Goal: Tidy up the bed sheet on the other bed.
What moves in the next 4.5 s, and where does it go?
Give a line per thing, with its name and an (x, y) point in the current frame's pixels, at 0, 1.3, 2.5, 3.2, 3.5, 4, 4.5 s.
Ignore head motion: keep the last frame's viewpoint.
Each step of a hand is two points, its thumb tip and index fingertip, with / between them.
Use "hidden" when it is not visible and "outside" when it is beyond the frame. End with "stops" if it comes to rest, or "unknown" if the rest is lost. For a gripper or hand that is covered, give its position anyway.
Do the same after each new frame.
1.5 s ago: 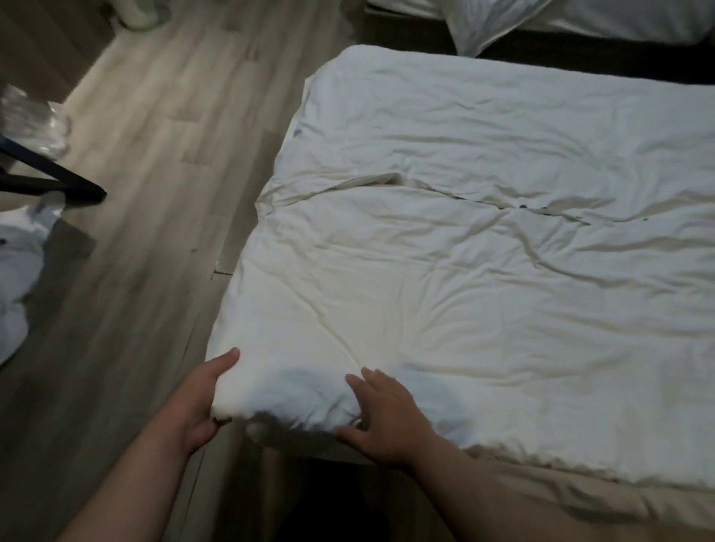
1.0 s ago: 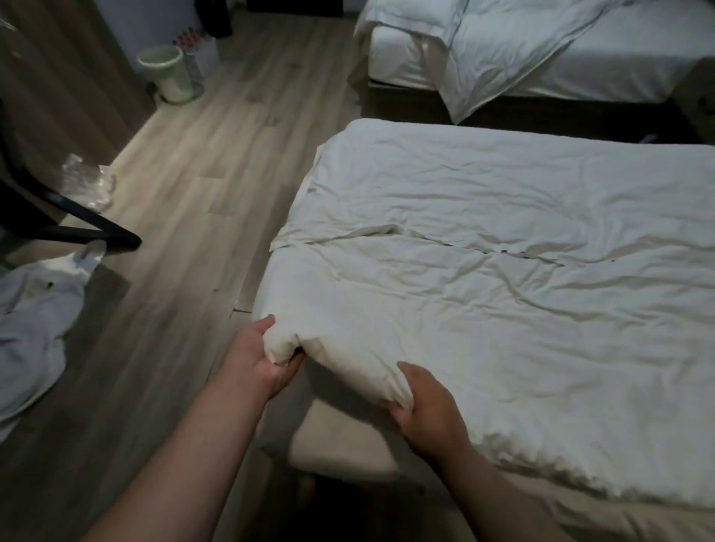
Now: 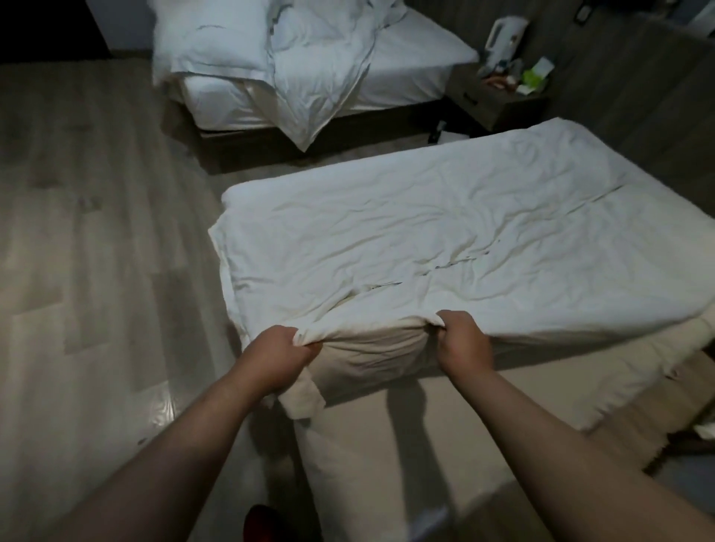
white duvet: (469, 246) (320, 180) (312, 206) (325, 216) (343, 226) (324, 226) (307, 241)
left hand: (320, 338)/(311, 349) (217, 186)/(219, 191) (232, 208)/(225, 210) (257, 260)/(248, 251) (253, 309)/(251, 291) (259, 321)/(239, 314) (224, 347)/(227, 333)
right hand: (446, 331)/(435, 326) (283, 168)/(284, 172) (281, 202)/(290, 195) (318, 253)/(334, 247) (324, 274)/(340, 262) (300, 279)/(317, 267) (278, 305)/(290, 287)

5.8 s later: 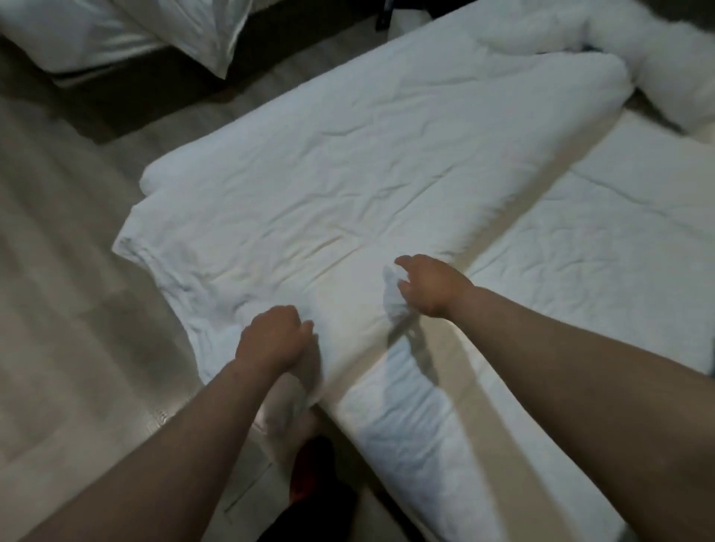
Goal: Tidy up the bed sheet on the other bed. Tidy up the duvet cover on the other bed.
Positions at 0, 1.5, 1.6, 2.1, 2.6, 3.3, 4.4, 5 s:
white duvet: (391, 179) (391, 179) (391, 179) (391, 179) (391, 179) (391, 179) (391, 179) (640, 29)
left hand: (308, 321)/(295, 320) outside outside outside outside outside outside (695, 68)/(672, 94)
right hand: (401, 282)/(399, 265) outside outside outside outside outside outside (676, 51)/(656, 48)

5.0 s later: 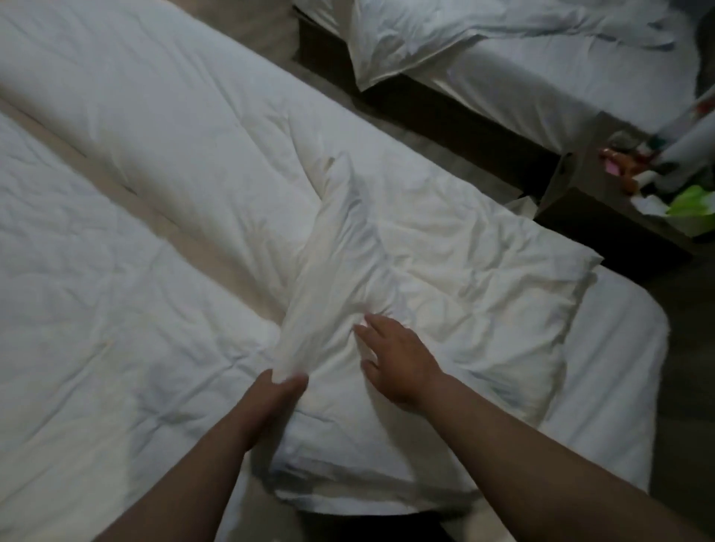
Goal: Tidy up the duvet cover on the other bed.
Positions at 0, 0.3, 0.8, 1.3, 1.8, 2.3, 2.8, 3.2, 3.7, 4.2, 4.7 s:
white duvet: (302, 224) (333, 248) (359, 241) (379, 243) (383, 260) (403, 263) (376, 243) (333, 203) (361, 222) (396, 257) (423, 264)
left hand: (312, 381)/(295, 380) (351, 356)/(358, 349) (502, 264)/(514, 275) (477, 264)/(468, 255) (453, 231)/(436, 222) (470, 238)/(463, 196) (385, 241)/(361, 224) (351, 218)/(340, 207) (342, 220)/(326, 191) (352, 223)/(328, 197) (459, 324)/(458, 285)
right hand: (362, 361)/(358, 322) (389, 376)/(387, 357) (509, 335)/(526, 317) (586, 287)/(585, 296) (532, 291)/(557, 286) (533, 279)/(548, 288) (463, 240)/(474, 218) (420, 231)/(430, 222) (394, 229)/(410, 212) (463, 278)/(477, 265) (505, 323)/(534, 315)

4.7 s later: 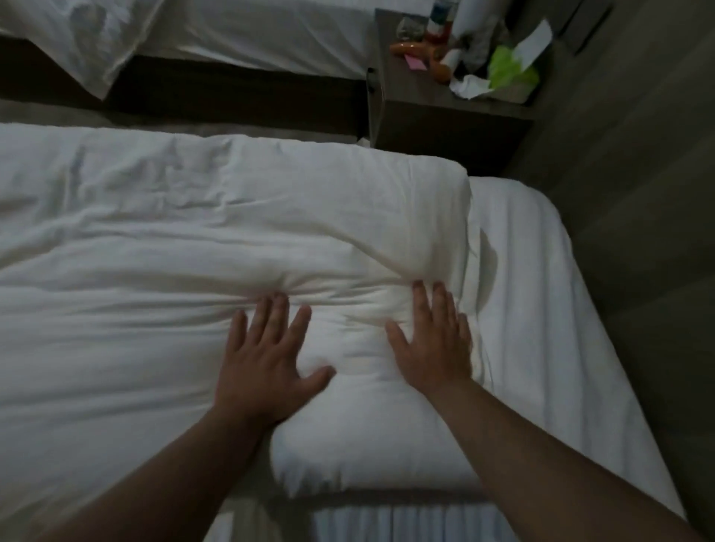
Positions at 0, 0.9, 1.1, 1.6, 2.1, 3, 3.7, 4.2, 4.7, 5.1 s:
white duvet: (246, 302) (305, 271) (319, 268) (300, 278) outside stops
left hand: (328, 370)/(302, 309) (316, 222)/(293, 189) (316, 202)/(294, 173) (312, 200)/(288, 176) (178, 397)/(173, 403) unknown
right hand: (390, 323)/(419, 288) (371, 209)/(392, 176) (378, 200)/(397, 175) (369, 202)/(386, 180) (339, 265)/(349, 257) unknown

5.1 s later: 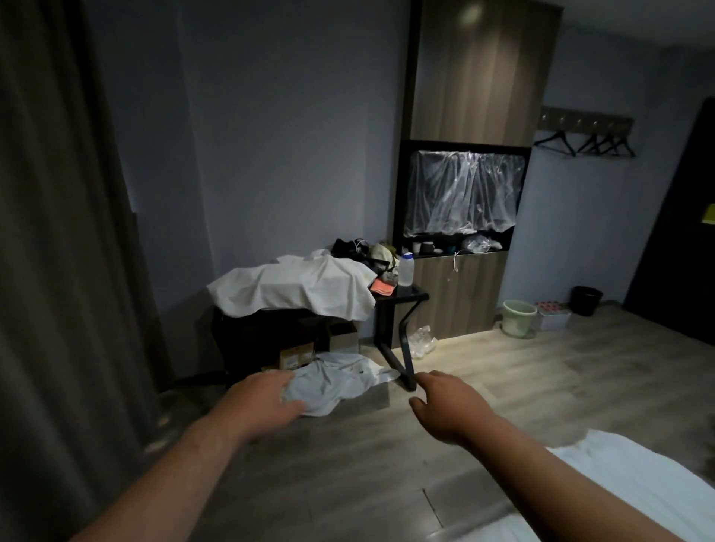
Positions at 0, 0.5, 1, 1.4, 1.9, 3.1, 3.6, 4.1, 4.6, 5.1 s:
white duvet: (637, 486) (637, 486) (637, 486) (637, 486) (637, 486) (637, 486) (637, 486) (704, 523) (676, 528) outside
left hand: (312, 401)/(298, 372) (290, 297)/(289, 284) (339, 276)/(340, 270) (391, 276)/(395, 274) (473, 286)/(483, 286) (629, 385)/(640, 396) (652, 455)/(656, 457) (684, 458)/(686, 457) (637, 440)/(642, 458) (625, 459)/(636, 468)
right hand: (410, 395)/(411, 377) (360, 322)/(368, 316) (386, 301)/(395, 297) (429, 297)/(438, 297) (496, 320)/(509, 328) (604, 423)/(613, 442) (616, 459)/(637, 485) (630, 451)/(650, 473) (604, 472)/(615, 499) (567, 483)/(550, 506)

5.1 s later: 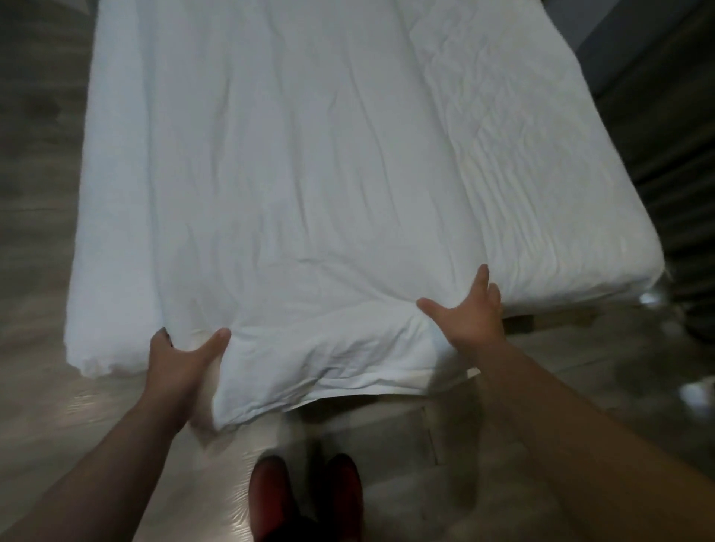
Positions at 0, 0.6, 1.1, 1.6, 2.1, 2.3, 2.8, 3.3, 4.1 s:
white duvet: (313, 201) (305, 197) (296, 137) (268, 120) (295, 131) (283, 69) (280, 5) outside (260, 71)
left hand: (230, 331)/(202, 328) (237, 385)/(235, 366) (142, 342)/(152, 368) outside unknown
right hand: (417, 299)/(482, 265) (443, 326)/(455, 313) (464, 321)/(481, 297) (592, 445)/(596, 378) outside/(676, 441) outside outside outside (327, 46)/(346, 23)

